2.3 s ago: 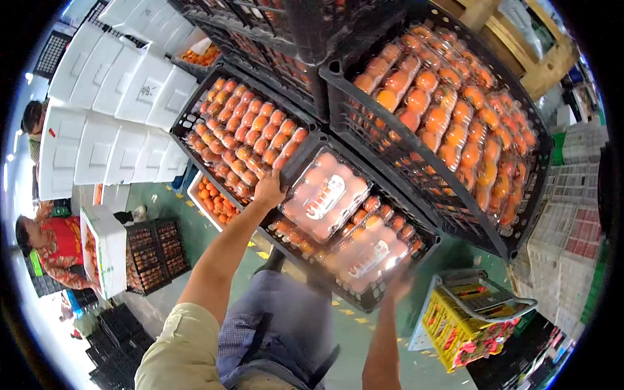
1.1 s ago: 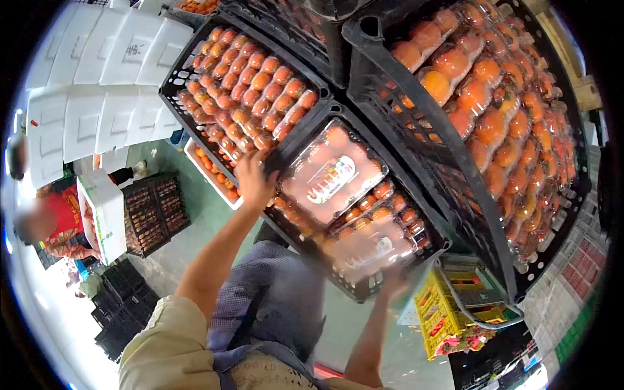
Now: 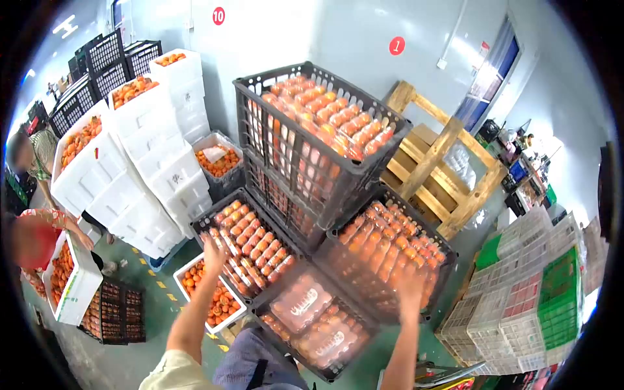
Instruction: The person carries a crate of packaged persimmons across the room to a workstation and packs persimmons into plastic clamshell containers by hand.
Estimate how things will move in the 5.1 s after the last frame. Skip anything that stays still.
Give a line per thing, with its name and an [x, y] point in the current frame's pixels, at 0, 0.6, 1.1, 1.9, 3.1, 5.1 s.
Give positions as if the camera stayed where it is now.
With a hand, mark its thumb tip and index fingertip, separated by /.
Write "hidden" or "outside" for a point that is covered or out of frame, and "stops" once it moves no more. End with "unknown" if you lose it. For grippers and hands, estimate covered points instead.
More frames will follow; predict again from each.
black crate full of packaged persimmons: [320, 132] [319, 127] [319, 124] [313, 140] [314, 198] [235, 265]
left hand: [225, 241]/[216, 235] [262, 80]/[254, 77] [261, 78]/[254, 79] [256, 88]/[252, 88] [245, 145]/[241, 150] [156, 290]/[166, 294]
right hand: [398, 278]/[401, 273] [384, 140]/[382, 148] [388, 137]/[387, 145] [396, 136]/[392, 144] [416, 239]/[417, 244] [376, 245]/[375, 262]

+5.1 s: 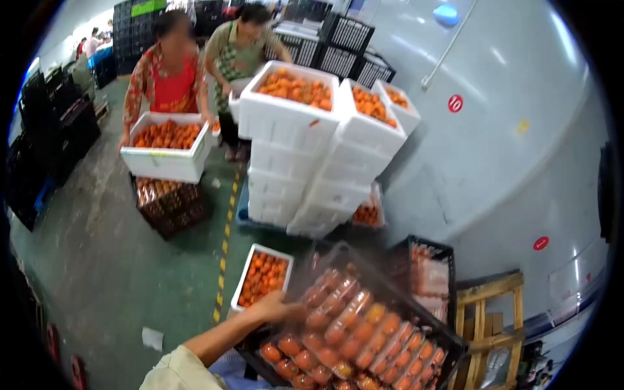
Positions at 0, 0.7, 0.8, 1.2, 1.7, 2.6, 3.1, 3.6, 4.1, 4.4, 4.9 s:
black crate full of packaged persimmons: [356, 331] [225, 345] [183, 323] [85, 247] [47, 186] [16, 180] hidden hidden hidden hidden hidden
left hand: [302, 308]/[296, 310] [177, 314]/[181, 316] [143, 294]/[150, 297] [69, 246]/[76, 251] [32, 212]/[33, 218] unknown
right hand: [440, 387]/outside [339, 362]/[333, 371] [275, 338]/[271, 348] [112, 216]/[112, 226] [74, 152]/[75, 155] [30, 145]/[31, 146] unknown

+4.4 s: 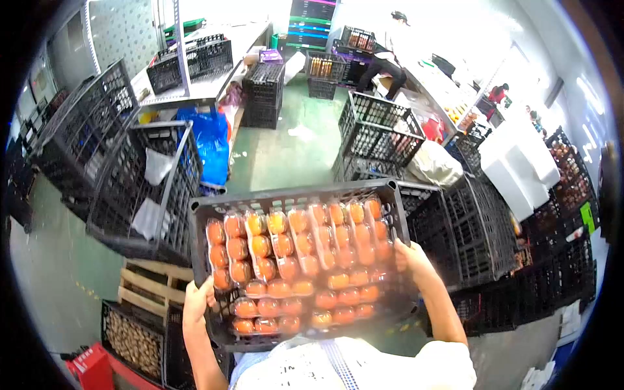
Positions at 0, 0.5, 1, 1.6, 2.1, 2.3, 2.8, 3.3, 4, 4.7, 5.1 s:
black crate full of packaged persimmons: [302, 263] [294, 149] [300, 88] [297, 59] [324, 51] [337, 48] [376, 58] [397, 81] [386, 133] [382, 136] [382, 136]
left hand: [212, 277]/[208, 288] [234, 155]/[231, 161] [254, 95]/[251, 97] [264, 60]/[260, 61] [296, 48]/[293, 47] [316, 44]/[313, 43] [372, 53]/[369, 51] [403, 77]/[401, 77] [401, 132]/[398, 131] [395, 125]/[399, 126] [388, 105]/[388, 106]
right hand: [396, 242]/[404, 253] [379, 151]/[383, 159] [357, 90]/[359, 93] [336, 67]/[337, 69] [352, 59]/[351, 61] [360, 59]/[358, 60] [382, 69]/[378, 67] [385, 83]/[382, 80] [363, 134]/[362, 131] [383, 106]/[377, 115] [386, 88]/[378, 101]

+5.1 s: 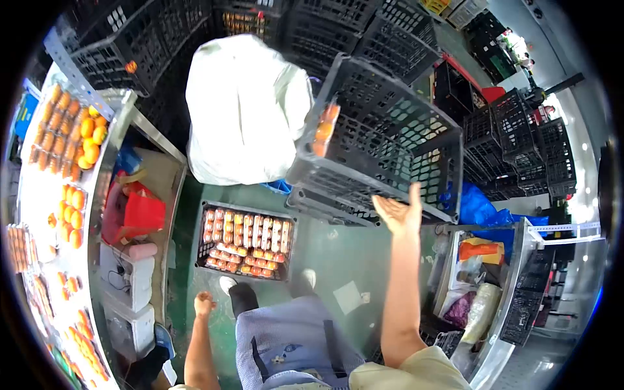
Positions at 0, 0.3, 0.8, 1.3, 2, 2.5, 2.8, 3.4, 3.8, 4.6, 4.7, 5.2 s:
mostly empty black plastic crate: [380, 141] [380, 141] [395, 173] [406, 211] [393, 210] [407, 179] [432, 155] [477, 52] [458, 21] [421, 2] [422, 2] [422, 8]
clear clamshell of nine persimmons: [326, 130] [326, 130] [350, 168] [373, 223] [352, 203] [390, 210] [427, 183] [494, 74] [474, 34] [446, 6] [447, 5] [455, 11]
left hand: [209, 296]/[208, 294] [254, 315]/[253, 315] [235, 333]/[235, 332] [396, 269]/[391, 254] [379, 226]/[372, 208] [396, 228]/[387, 218] [443, 206]/[431, 190] [519, 87]/[506, 67] [494, 38]/[481, 25] [458, 5]/outside [457, 5]/outside [456, 9]/[448, 6]
right hand: [418, 184]/[388, 200] [395, 182]/[384, 192] [423, 226]/[417, 224] [428, 279]/[427, 275] [439, 265]/[434, 263] [460, 223]/[452, 223] [491, 190]/[485, 193] [531, 86]/[526, 86] [509, 41]/[507, 43] [464, 4]/[464, 8] stops

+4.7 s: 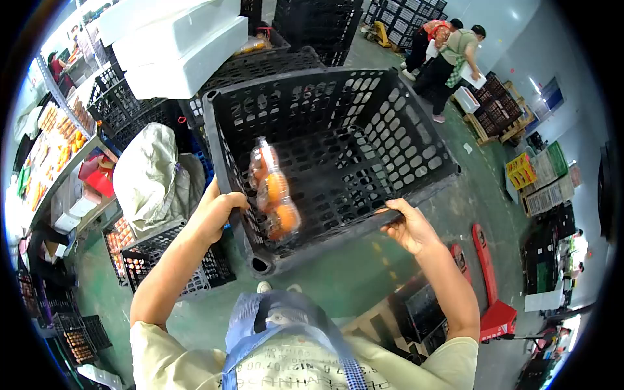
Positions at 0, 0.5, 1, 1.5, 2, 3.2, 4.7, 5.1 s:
mostly empty black plastic crate: [327, 164] [313, 175] [305, 170] stops
clear clamshell of nine persimmons: [274, 191] [284, 210] [244, 204] [249, 226] [239, 216] outside [224, 355] [169, 381]
left hand: [242, 201]/[242, 179] [222, 210]/[222, 197] [257, 264]/[244, 235] [265, 276]/[257, 285] [263, 272]/[256, 278] [355, 320]/[319, 279] [252, 331]/[228, 309] [192, 383]/[174, 372]
right hand: [393, 199]/[385, 211] [374, 206]/[364, 220] [314, 176]/[321, 178] [302, 206]/[305, 206] [297, 188]/[298, 180] [392, 249]/[380, 225] [296, 337]/[259, 296] [209, 368]/[185, 344]

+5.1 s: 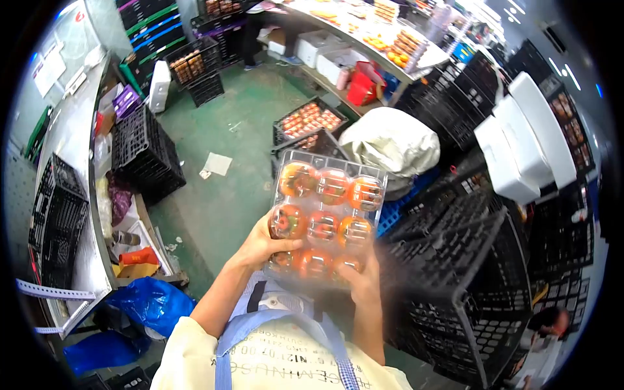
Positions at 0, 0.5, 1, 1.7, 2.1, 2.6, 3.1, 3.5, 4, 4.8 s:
clear clamshell of nine persimmons: [325, 220] [205, 153] [198, 91] [216, 39] [238, 25] [250, 16] [286, 20] [299, 48] [300, 71] [289, 126]
left hand: [300, 245]/[297, 215] [190, 158]/[194, 156] [189, 95]/[192, 94] [208, 42]/[211, 46] [230, 26]/[232, 31] [245, 19]/[243, 21] [285, 17]/[291, 24] [300, 44]/[301, 50] [300, 57]/[303, 73] [295, 112]/[306, 124]
right hand: [339, 267]/[352, 233] [215, 174]/[230, 155] [204, 92]/[212, 88] [215, 38]/[222, 38] [242, 20]/[246, 23] [254, 10]/[258, 13] [278, 16]/[288, 22] [281, 46]/[289, 57] [277, 70]/[283, 79] [289, 142]/[299, 154]

